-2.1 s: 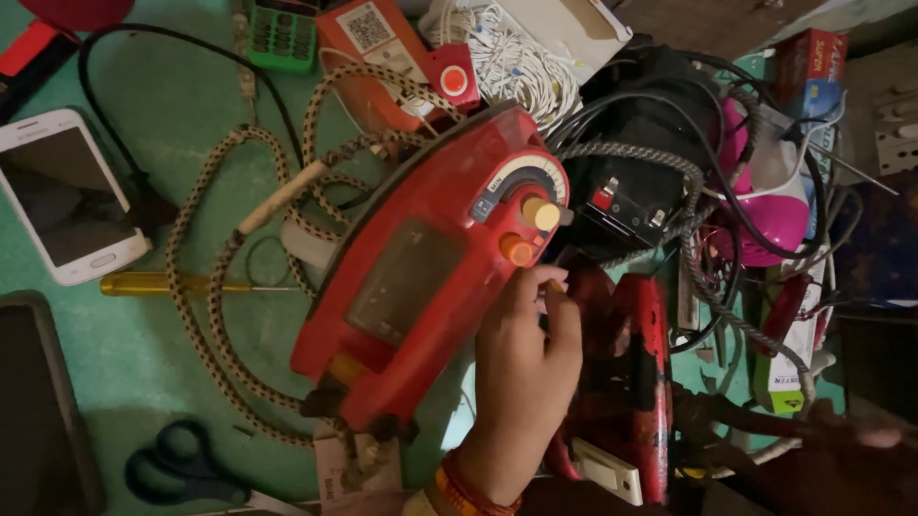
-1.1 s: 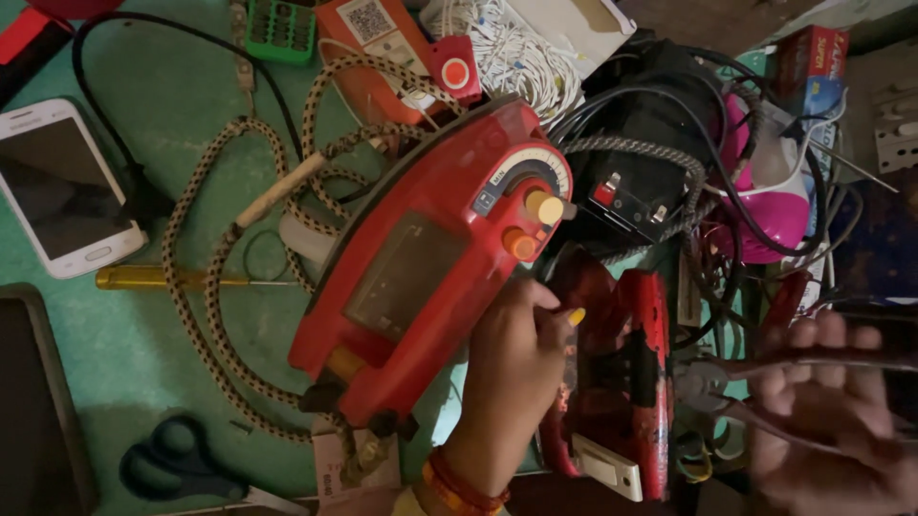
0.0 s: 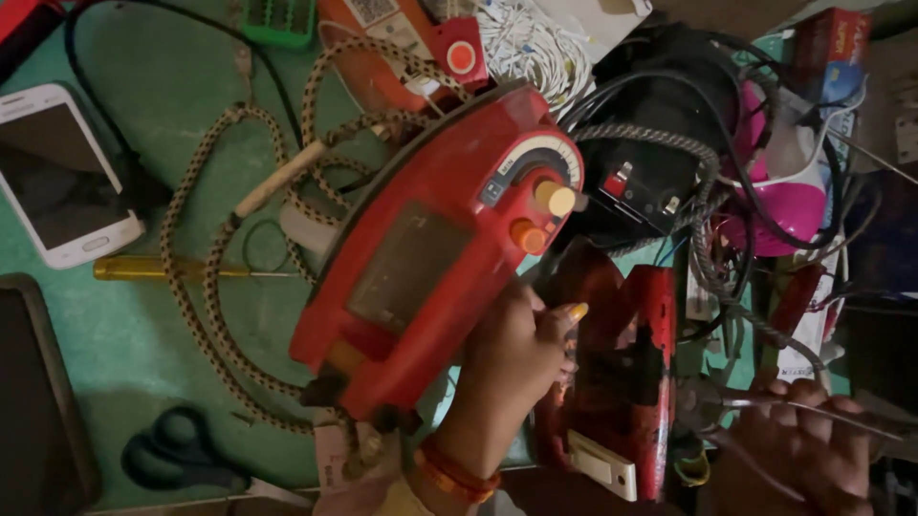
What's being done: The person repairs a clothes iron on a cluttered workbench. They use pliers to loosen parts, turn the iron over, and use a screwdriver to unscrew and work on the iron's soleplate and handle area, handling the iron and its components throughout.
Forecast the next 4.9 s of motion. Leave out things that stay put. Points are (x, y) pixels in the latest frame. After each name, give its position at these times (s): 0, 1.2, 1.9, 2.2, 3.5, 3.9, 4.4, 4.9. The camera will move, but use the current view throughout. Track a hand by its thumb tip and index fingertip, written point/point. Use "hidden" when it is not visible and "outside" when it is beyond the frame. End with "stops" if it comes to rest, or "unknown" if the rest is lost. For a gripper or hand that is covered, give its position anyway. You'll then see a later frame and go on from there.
metal pliers with dark handles: (734, 413) hidden (779, 430) hidden (733, 383) stops
left hand: (571, 311)/(548, 317) (592, 368)/(596, 340) (590, 385)/(582, 386) (586, 383)/(585, 381) (585, 374)/(588, 359) (583, 376)/(595, 358) (581, 386)/(593, 369) (588, 384)/(599, 364)

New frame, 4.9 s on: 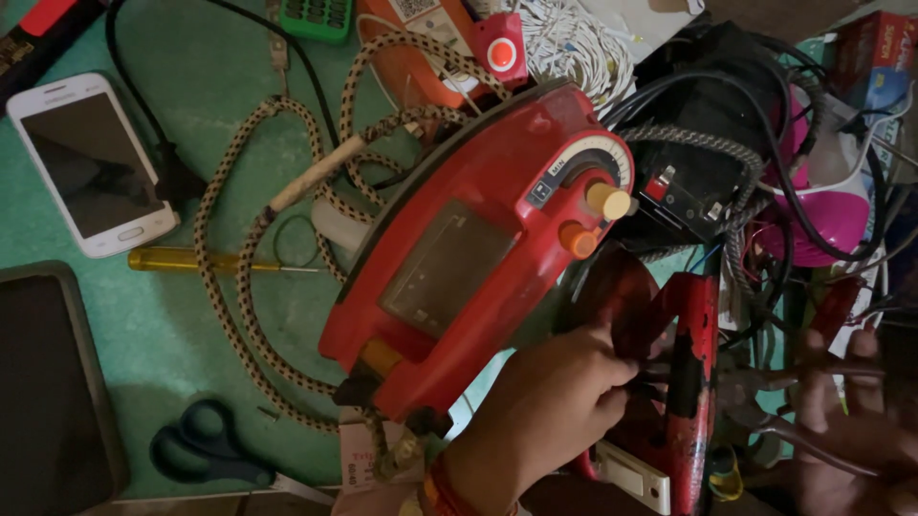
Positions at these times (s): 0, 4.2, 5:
metal pliers with dark handles: (767, 400) (793, 399) (822, 387)
left hand: (621, 396)/(632, 376) (619, 361)/(618, 330) (592, 316)/(594, 298)
right hand: (894, 427)/(885, 391) outside (821, 460)/(858, 438)

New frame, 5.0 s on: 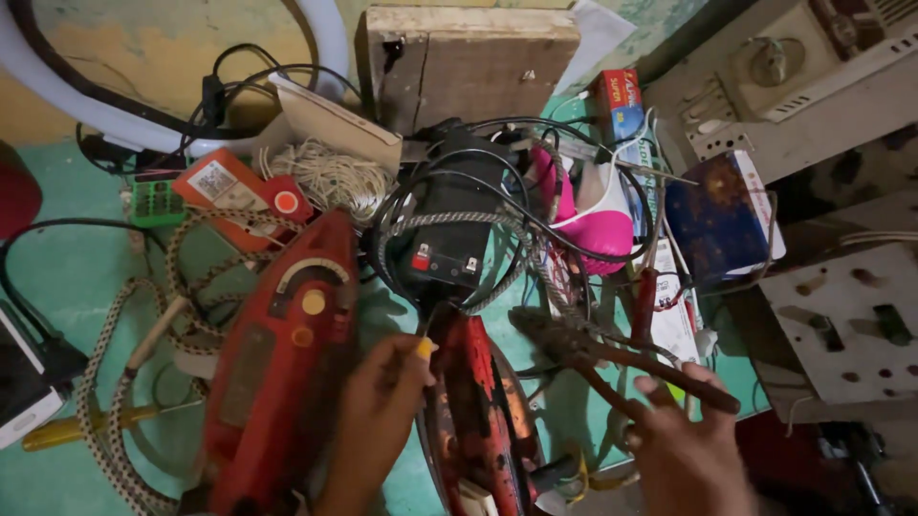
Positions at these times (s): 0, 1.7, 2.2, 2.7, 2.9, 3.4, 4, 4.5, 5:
metal pliers with dark handles: (600, 355) (549, 358) stops
left hand: (425, 365)/(428, 349) (409, 332)/(429, 341) (400, 322)/(427, 333) (400, 327)/(426, 336) (398, 325)/(424, 335) (402, 330)/(424, 339) (399, 328)/(417, 337) (397, 333)/(417, 343) (519, 422)/(478, 417)

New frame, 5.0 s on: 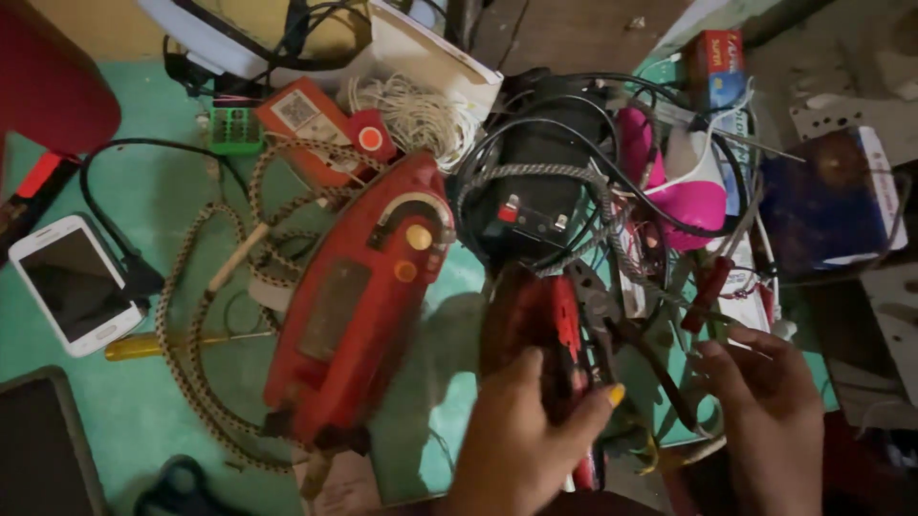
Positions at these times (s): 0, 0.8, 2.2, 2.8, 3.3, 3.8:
worn red and copper clothes iron with chipped handle: (552, 365) (548, 377) (510, 397) (566, 394) (547, 391) (543, 388)
left hand: (607, 391)/(557, 380) (592, 348)/(586, 359) (458, 358)/(467, 426) (487, 357)/(486, 412) (507, 332)/(527, 361) (501, 313)/(534, 309)
right hand: (710, 349)/(725, 338) (723, 368)/(714, 356) (624, 373)/(560, 378) unknown

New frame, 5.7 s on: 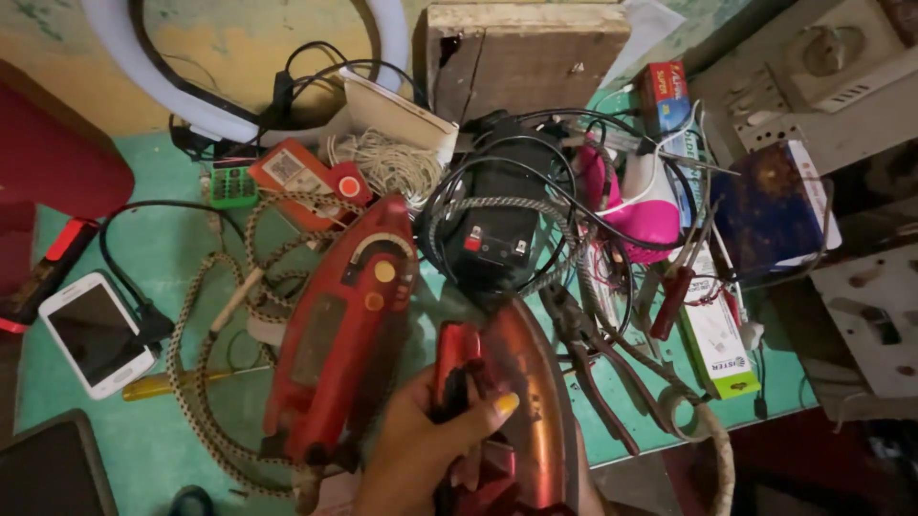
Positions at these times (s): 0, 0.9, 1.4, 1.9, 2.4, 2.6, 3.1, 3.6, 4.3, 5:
worn red and copper clothes iron with chipped handle: (505, 413) (502, 401) (512, 392) (511, 393) (503, 393) (506, 393) (523, 377) (547, 365) (563, 363) (556, 363)
left hand: (501, 400)/(477, 401) (529, 395)/(520, 374) (527, 345)/(529, 362) (531, 372)/(535, 361) (450, 337)/(449, 319) (443, 342)/(441, 312) (491, 409)/(473, 297) (499, 383)/(498, 335) (499, 323)/(510, 336) (487, 323)/(501, 338)
right hand: (547, 483)/(528, 471) (570, 412)/(558, 412) (573, 399)/(555, 395) (806, 382)/(768, 364) (481, 445)/(566, 382) (508, 446)/(538, 373) (548, 413)/(523, 344) (700, 369)/(724, 335) (594, 414)/(630, 335) (598, 405)/(632, 351)

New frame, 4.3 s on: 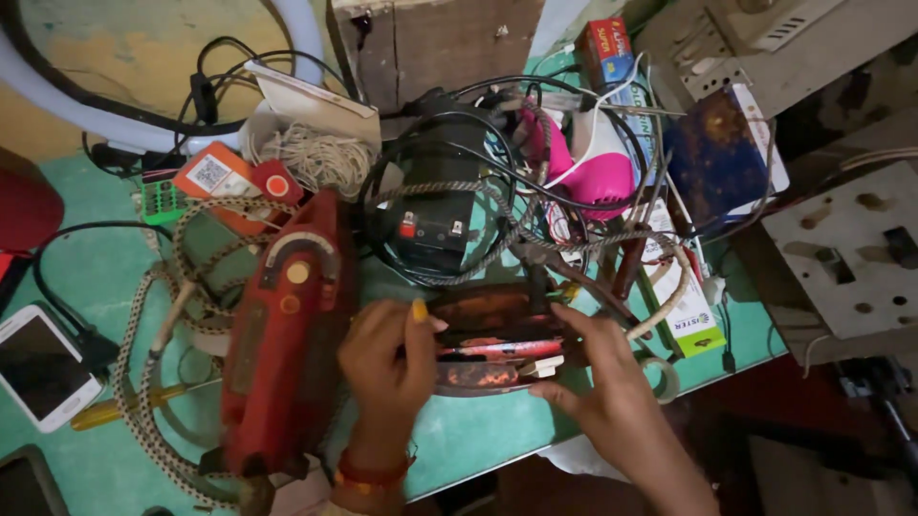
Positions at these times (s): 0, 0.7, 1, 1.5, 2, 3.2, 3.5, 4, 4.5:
left hand: (421, 310)/(435, 321) (410, 312)/(428, 325) (405, 309)/(427, 325) (405, 308)/(427, 324) (408, 307)/(427, 322) (412, 310)/(423, 323) (409, 303)/(417, 327) (404, 307)/(412, 326) (408, 310)/(408, 331)
right hand: (536, 388)/(562, 304) (539, 379)/(568, 319) (542, 389)/(560, 317) (525, 402)/(567, 318) (530, 376)/(579, 357) stops

